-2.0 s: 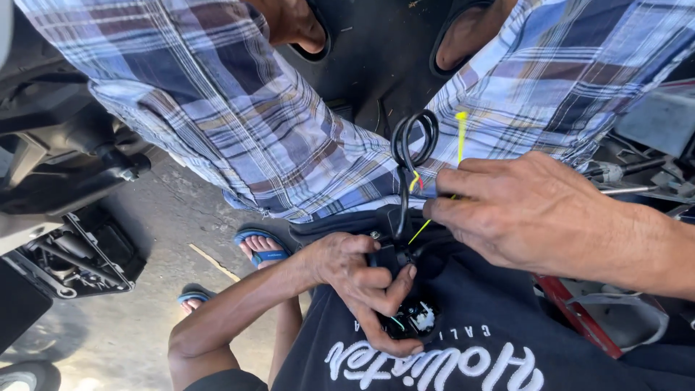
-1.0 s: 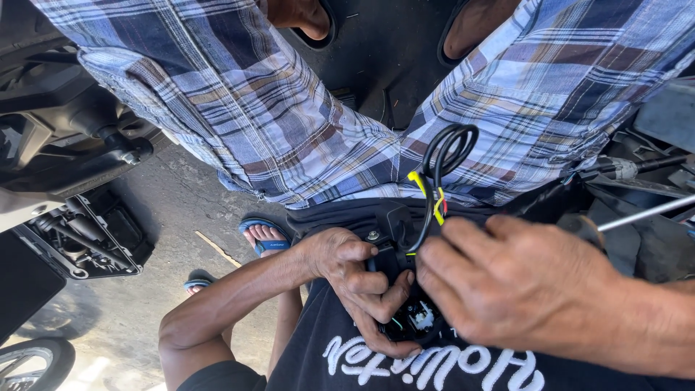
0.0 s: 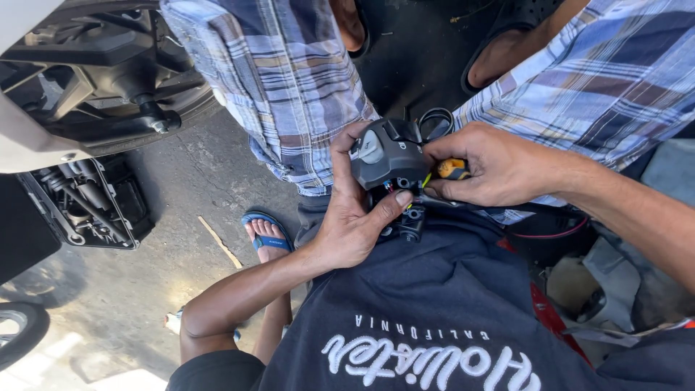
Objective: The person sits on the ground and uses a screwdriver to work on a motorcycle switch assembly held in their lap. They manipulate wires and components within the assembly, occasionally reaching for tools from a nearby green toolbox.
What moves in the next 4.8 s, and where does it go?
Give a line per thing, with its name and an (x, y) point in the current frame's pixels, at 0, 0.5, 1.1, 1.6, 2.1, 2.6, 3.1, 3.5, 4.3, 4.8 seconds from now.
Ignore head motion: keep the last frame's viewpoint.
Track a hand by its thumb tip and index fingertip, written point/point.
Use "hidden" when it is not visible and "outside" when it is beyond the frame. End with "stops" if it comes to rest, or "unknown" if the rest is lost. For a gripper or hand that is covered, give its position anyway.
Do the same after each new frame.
black handlebar switch assembly with cable: (389, 165) (402, 177) (413, 177) (417, 188) (411, 187) (414, 189) (418, 191) (418, 195) (424, 204) (424, 203)
yellow zip tie: (425, 182) (419, 215) (446, 227) (468, 238) (454, 238) (451, 251) stops
screwdriver with black and orange handle: (456, 169) (464, 172) (495, 206) (526, 241) (499, 254) (564, 271) hidden hidden hidden hidden
left hand: (406, 191)/(368, 123) (410, 200)/(382, 140) (420, 204)/(388, 146) (421, 213)/(395, 157) (419, 210)/(392, 155) (423, 213)/(394, 155) (423, 217)/(399, 157) (424, 219)/(399, 160) (427, 229)/(410, 167) (427, 228)/(411, 169)
right hand: (427, 189)/(428, 192) (439, 190)/(409, 165) (431, 221)/(432, 215) (496, 230)/(509, 222) (448, 241)/(455, 206) (464, 243)/(452, 224) (460, 236)/(462, 237) (448, 240)/(451, 244) (456, 242)/(453, 234) (458, 243)/(453, 231)

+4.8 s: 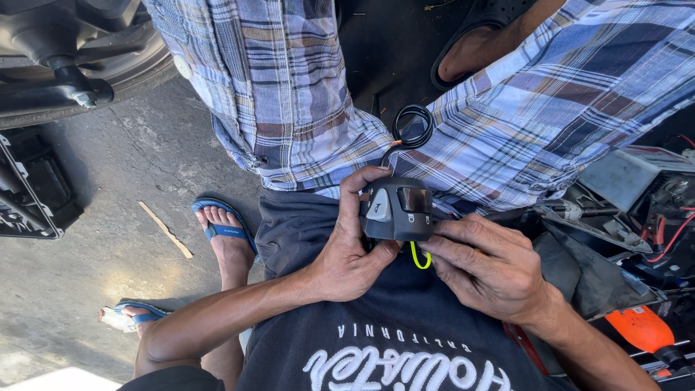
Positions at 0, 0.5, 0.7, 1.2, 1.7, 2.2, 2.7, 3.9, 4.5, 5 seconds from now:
black handlebar switch assembly with cable: (396, 211) (390, 201) (389, 195) (384, 229) (381, 200) (379, 191) (382, 191) (381, 191) (386, 192) (388, 194)
yellow zip tie: (421, 266) (416, 276) (413, 283) (390, 315) (667, 128) (508, 270) (496, 249) (434, 267) (465, 275) (439, 291)
screwdriver with black and orange handle: hidden (487, 284) (484, 271) (542, 244) (591, 222) (613, 240) hidden (527, 249) hidden hidden
left hand: (398, 236)/(385, 175) (397, 223)/(375, 165) (395, 223)/(374, 165) (388, 249)/(367, 181) (389, 223)/(366, 171) (388, 215)/(361, 160) (386, 216)/(361, 158) (404, 238)/(360, 156) (395, 243)/(368, 158) (407, 251)/(370, 159)
right hand: (429, 253)/(425, 241) (434, 288)/(431, 278) (441, 258)/(439, 248) (404, 227)/(412, 230) (628, 200)/(598, 225) (603, 305)/(609, 269) (579, 286)/(583, 263) (490, 303)/(480, 291) (417, 245)/(412, 235) (415, 241)/(409, 246)

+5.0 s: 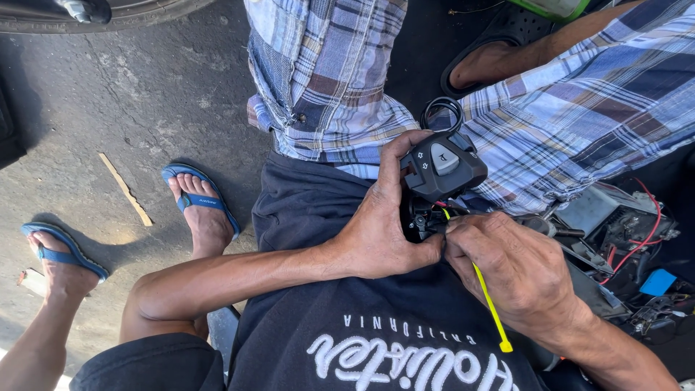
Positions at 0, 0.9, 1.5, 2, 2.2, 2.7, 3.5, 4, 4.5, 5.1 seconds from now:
black handlebar switch assembly with cable: (440, 175) (445, 181) (442, 182) (452, 191) (450, 183) (436, 171) (445, 161) (446, 181) (446, 171) (438, 179)
yellow zip tie: (480, 278) (492, 261) (480, 255) (462, 262) (473, 251) (461, 234) (484, 229) (481, 243) (470, 249) (454, 255)
screwdriver with black and orange handle: hidden hidden (538, 259) (591, 247) (591, 247) (573, 238) (513, 201) (507, 214) hidden hidden
left hand: (447, 236)/(429, 135) (440, 243)/(432, 141) (443, 222)/(433, 143) (443, 220)/(444, 152) (447, 212)/(445, 149) (444, 203)/(434, 138) (448, 195)/(436, 134) (447, 207)/(436, 134) (444, 202)/(432, 136) (448, 208)/(435, 145)
right hand: (455, 227)/(458, 230) (452, 243)/(461, 225) (468, 255)/(474, 206) (478, 224)/(475, 208) (479, 218)/(469, 195) (474, 223)/(464, 197) (453, 195)/(470, 130) (473, 208)/(461, 148) (468, 198)/(447, 129) (464, 225)/(457, 198)

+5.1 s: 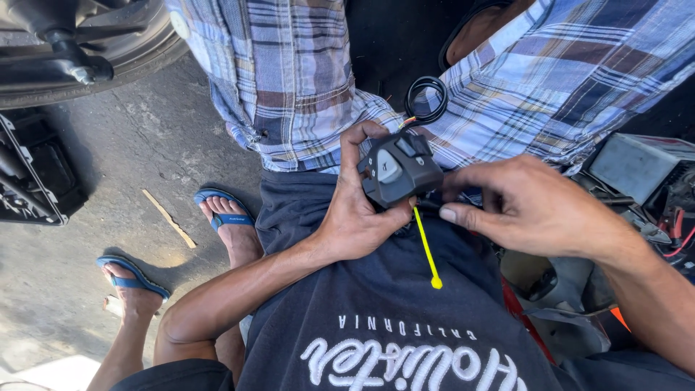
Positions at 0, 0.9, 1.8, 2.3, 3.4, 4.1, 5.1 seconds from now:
black handlebar switch assembly with cable: (399, 171) (390, 253) (381, 313) (376, 317) (379, 315) (385, 273) (371, 182)
yellow zip tie: (426, 247) (384, 305) (483, 251) (497, 287) (427, 258) (406, 245) (387, 228)
screwdriver with black and orange handle: hidden (515, 266) (526, 250) (536, 237) (497, 229) hidden (466, 261)
left hand: (417, 199)/(388, 137) (386, 268)/(375, 198) (351, 335)/(394, 292) (347, 319)/(389, 293) (351, 315)/(383, 301) (392, 277)/(360, 233) (388, 215)/(352, 153)
right hand: (443, 213)/(437, 185) (424, 206)/(422, 241) (499, 240)/(484, 232) (485, 265)/(453, 265) (438, 248)/(422, 242) (422, 251)/(399, 237) (406, 211)/(400, 210)

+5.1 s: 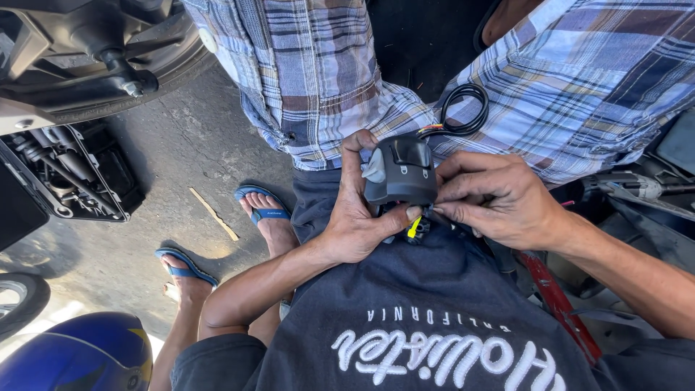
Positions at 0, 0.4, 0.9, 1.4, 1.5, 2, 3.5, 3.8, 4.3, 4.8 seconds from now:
black handlebar switch assembly with cable: (400, 176) (390, 179) (382, 178) (377, 178) (382, 177) (389, 172) (409, 162) (411, 163) (413, 162) (415, 159)
yellow zip tie: (417, 223) (412, 219) (411, 214) (412, 215) (411, 216) (413, 214) (428, 212) (435, 197) (439, 197) (439, 187)
left hand: (418, 209)/(380, 146) (409, 210)/(372, 144) (408, 211)/(377, 141) (410, 212)/(383, 138) (414, 211)/(376, 129) (404, 202)/(373, 134) (423, 193)/(387, 118) (419, 191)/(388, 119) (423, 191)/(393, 121) (418, 186)/(389, 120)
right hand: (436, 204)/(430, 203) (437, 203)/(427, 194) (438, 206)/(430, 198) (438, 204)/(429, 198) (439, 208)/(430, 200) (439, 205)/(432, 196) (446, 200)/(446, 183) (451, 196)/(455, 172) (446, 193)/(449, 189) (456, 189)/(461, 174)

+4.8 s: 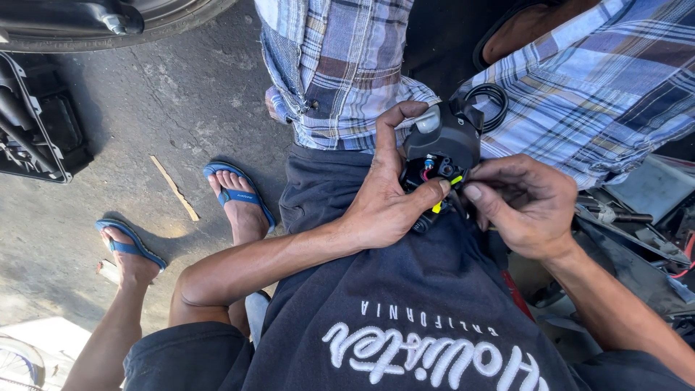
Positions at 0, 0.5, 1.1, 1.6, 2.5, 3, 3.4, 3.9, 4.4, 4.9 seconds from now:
black handlebar switch assembly with cable: (441, 150) (447, 144) (451, 149) (473, 159) (474, 152) (473, 152) (473, 153) (473, 151) (464, 165) (468, 185)
yellow zip tie: (453, 182) (460, 188) (495, 214) (484, 224) (502, 193) (500, 193) (501, 193) (494, 195) (490, 202) (498, 230)
screwdriver with black and orange handle: (497, 250) (516, 232) (552, 272) (559, 320) (534, 292) (531, 291) (535, 293) (533, 291) (532, 291) (546, 301)
left hand: (440, 177)/(420, 107) (450, 178)/(426, 111) (456, 183)/(430, 112) (457, 190)/(445, 126) (459, 192)/(444, 123) (459, 193)/(444, 123) (460, 195)/(444, 123) (468, 196)/(444, 119) (459, 207)/(436, 135) (458, 226)/(451, 150)
right hand: (471, 187)/(476, 173) (468, 197)/(474, 191) (522, 200)/(485, 197) (494, 248)/(481, 241) (506, 204)/(513, 196) (505, 207)/(514, 195) (505, 207)/(511, 198) (494, 209)/(503, 200) (509, 213)/(513, 202) (507, 240)/(502, 230)

